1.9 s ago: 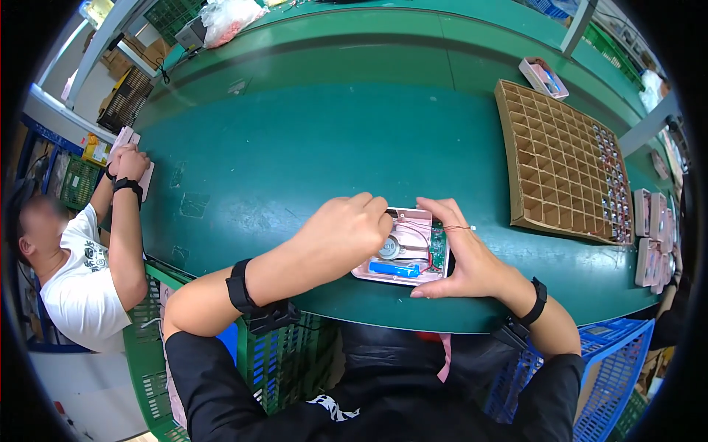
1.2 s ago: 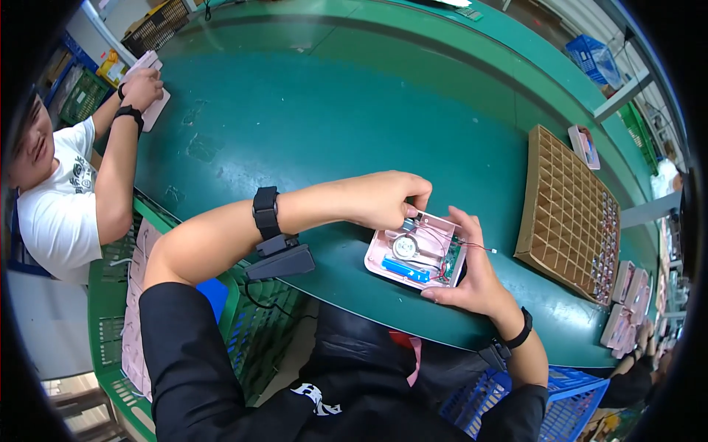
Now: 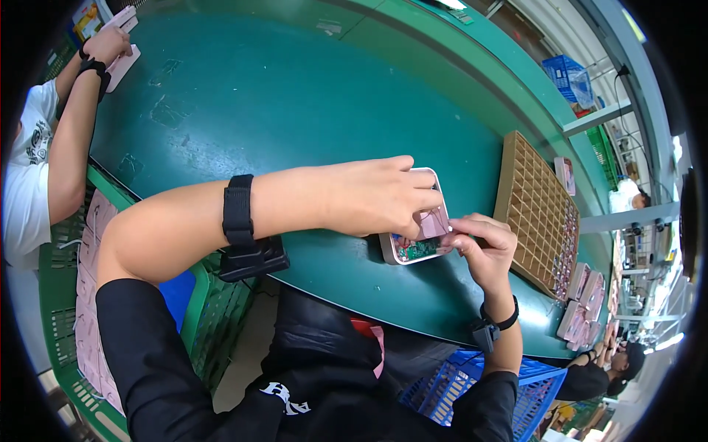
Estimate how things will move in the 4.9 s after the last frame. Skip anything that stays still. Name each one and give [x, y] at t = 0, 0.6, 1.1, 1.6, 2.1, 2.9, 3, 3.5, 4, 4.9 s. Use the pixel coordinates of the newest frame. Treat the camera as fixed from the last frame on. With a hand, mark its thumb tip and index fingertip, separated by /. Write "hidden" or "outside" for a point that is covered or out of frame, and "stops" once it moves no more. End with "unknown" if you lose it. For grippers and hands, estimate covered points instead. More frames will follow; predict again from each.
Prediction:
pink plastic case with blue battery and circuit board: [414, 218] [411, 217] [409, 218] [410, 218] [411, 219] [549, 127] stops
left hand: [394, 232]/[405, 233] [392, 230]/[403, 236] [388, 233]/[388, 233] [387, 233]/[385, 233] [389, 229]/[391, 230] [389, 161]/[383, 155] [390, 178]/[386, 172] [344, 237]/[347, 207] [349, 249]/[344, 214] [392, 254]/[385, 222]
right hand: [448, 239]/[447, 227] [426, 248]/[422, 238] [427, 247]/[427, 243] [435, 252]/[425, 244] [434, 242]/[427, 237] [437, 136]/[442, 125] [469, 176]/[477, 168] [541, 397]/[532, 402] [502, 367]/[509, 357] [506, 294]/[517, 275]

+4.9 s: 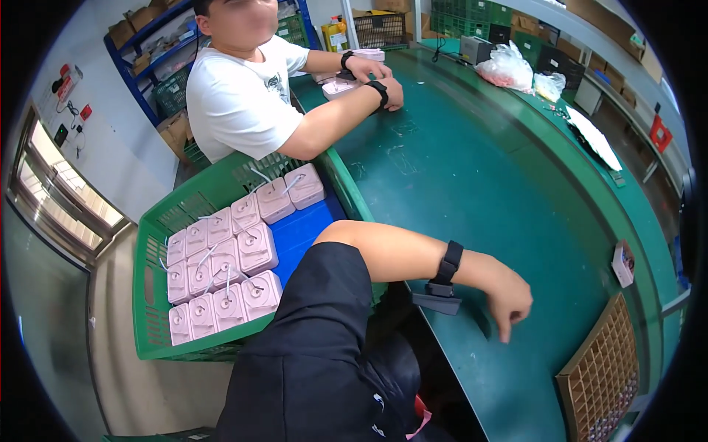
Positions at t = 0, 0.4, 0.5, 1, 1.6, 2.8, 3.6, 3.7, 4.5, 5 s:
left hand: [494, 339]/[501, 317] [532, 313]/[534, 304] [528, 314]/[531, 302] [521, 321]/[528, 303] [521, 327]/[527, 308] [504, 336]/[515, 340] [503, 337]/[515, 342] [504, 337]/[515, 342] [537, 343]/[557, 315] [538, 344]/[556, 312]
right hand: [540, 441]/[561, 426] [517, 386]/[532, 374] [512, 384]/[526, 373] [514, 379]/[531, 369] [517, 376]/[526, 359] [587, 416]/[589, 398] [610, 427]/[612, 422] [612, 426]/[614, 421] [602, 343]/[605, 336] [560, 329]/[587, 297]

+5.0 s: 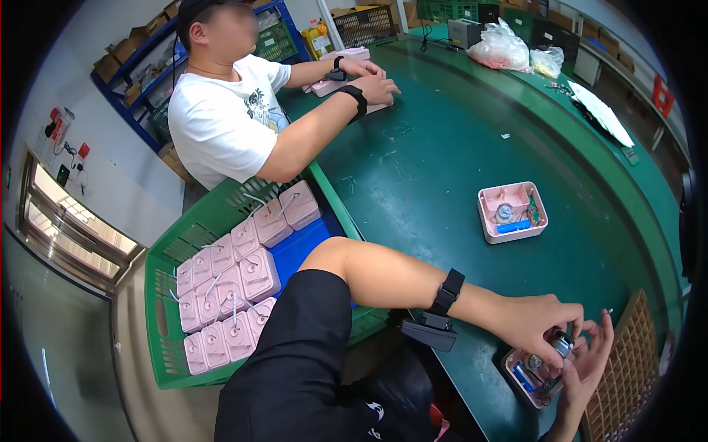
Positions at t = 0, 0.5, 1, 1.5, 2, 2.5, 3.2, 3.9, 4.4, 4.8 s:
small round speaker with wires: [561, 344] [561, 342] [561, 335] [563, 340] [543, 344] [542, 340] [538, 344] hidden hidden [549, 344]
left hand: [549, 371]/[570, 333] [546, 365]/[566, 328] [550, 338]/[561, 329] [553, 342]/[565, 330] [535, 346]/[542, 336] [533, 344]/[539, 335] [531, 341]/[536, 335] [529, 345]/[537, 340] [520, 382]/[539, 375] [512, 381]/[520, 378]
right hand: [573, 356]/[606, 311] [561, 357]/[611, 328] [557, 349]/[608, 321] [559, 354]/[613, 326] [532, 394]/[595, 340] [510, 393]/[581, 338] [526, 400]/[575, 353] [556, 379]/[561, 370] [557, 383]/[556, 378] [539, 398]/[541, 390]

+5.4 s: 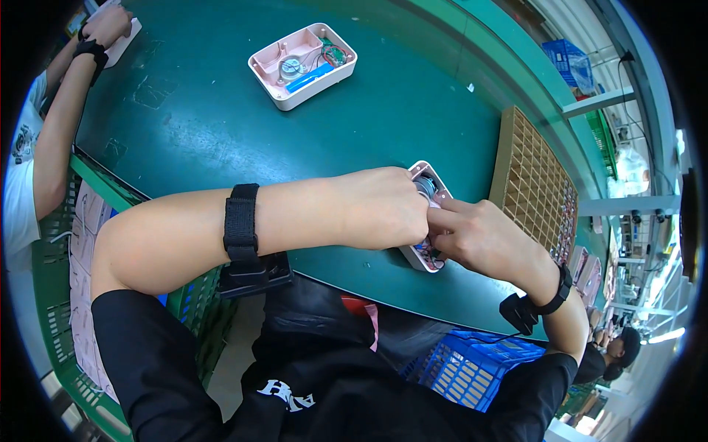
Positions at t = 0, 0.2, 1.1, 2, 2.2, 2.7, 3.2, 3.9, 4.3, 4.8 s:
pink plastic case with blue battery and circuit board: [424, 217] [426, 215] hidden [578, 127] stops
pink plastic case with blue battery and circuit board: [302, 65] [302, 65] [423, 208] [427, 202] [432, 202] [450, 194] [450, 194] [450, 194] [450, 194] [443, 201]
small round speaker with wires: hidden hidden hidden hidden hidden [523, 136] [467, 222] [443, 161] [430, 162] [408, 173]
left hand: [394, 233]/[391, 231] [396, 231]/[392, 229] [392, 80]/[374, 71] [380, 222]/[398, 214] [389, 224]/[405, 214] [434, 194]/[457, 157] [447, 247]/[467, 212] [431, 168]/[441, 150] [417, 169]/[422, 155] [396, 177]/[400, 164]
right hand: [445, 251]/[448, 245] [445, 252]/[450, 247] [403, 273]/[397, 257] [560, 209]/[561, 202] [578, 198]/[579, 197] [609, 163]/[605, 155] [580, 203]/[572, 173] [440, 181]/[447, 151] [426, 238]/[463, 168] [407, 248]/[449, 163]

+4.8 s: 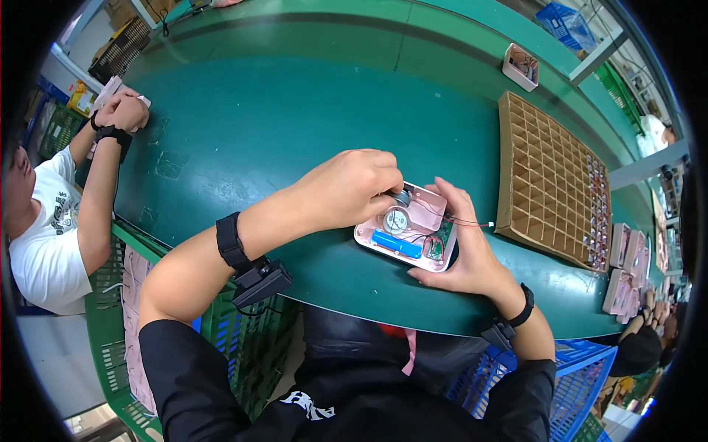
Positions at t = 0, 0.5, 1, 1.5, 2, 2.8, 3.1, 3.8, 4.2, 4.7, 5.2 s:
pink plastic case with blue battery and circuit board: [408, 227] [409, 230] [409, 231] [408, 216] [411, 214] [408, 196] [414, 195] [419, 195] [422, 194] [427, 192] [400, 192]
small round speaker with wires: [400, 198] [399, 200] [401, 193] [403, 187] [405, 180] [405, 167] [405, 168] [400, 165] [392, 166] [393, 169] [374, 161]
left hand: [390, 204]/[391, 191] [387, 203]/[389, 195] [385, 207]/[385, 199] [398, 252]/[407, 231] [401, 262]/[419, 240] [384, 229]/[389, 216] [386, 227]/[395, 216] [375, 231]/[387, 221] [353, 237]/[372, 222] [354, 242]/[379, 224] [339, 219]/[371, 198]
right hand: [416, 271]/[437, 178] [415, 270]/[437, 179] [413, 276]/[440, 182] [453, 250]/[448, 226] [466, 210]/[458, 173] [428, 220]/[418, 212] [430, 227]/[417, 219] [420, 224]/[428, 218] [419, 222]/[419, 219] [427, 220]/[417, 221] [395, 237]/[385, 211]

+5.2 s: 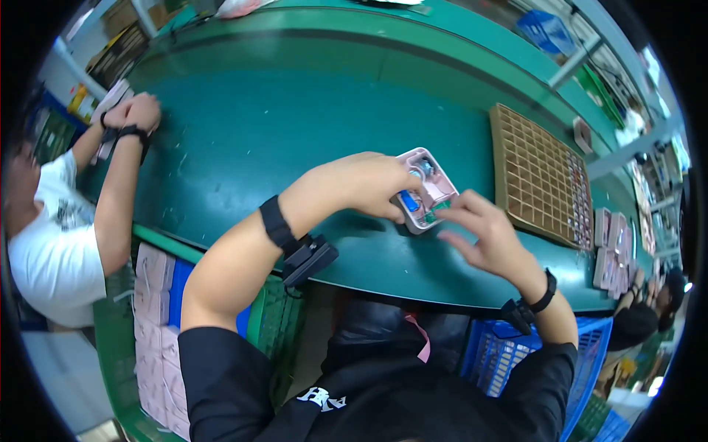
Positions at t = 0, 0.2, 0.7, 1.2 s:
pink plastic case with blue battery and circuit board: [423, 190] [415, 194] [434, 30] [434, 30]
pale pink plastic case: hidden hidden [564, 424] [531, 425]
left hand: [395, 218]/[421, 198] [396, 213]/[411, 196] [350, 158]/[337, 152] [333, 169]/[319, 157]
right hand: [446, 232]/[440, 211] [421, 249]/[427, 229] [459, 130]/[462, 130] [535, 418]/[533, 429]

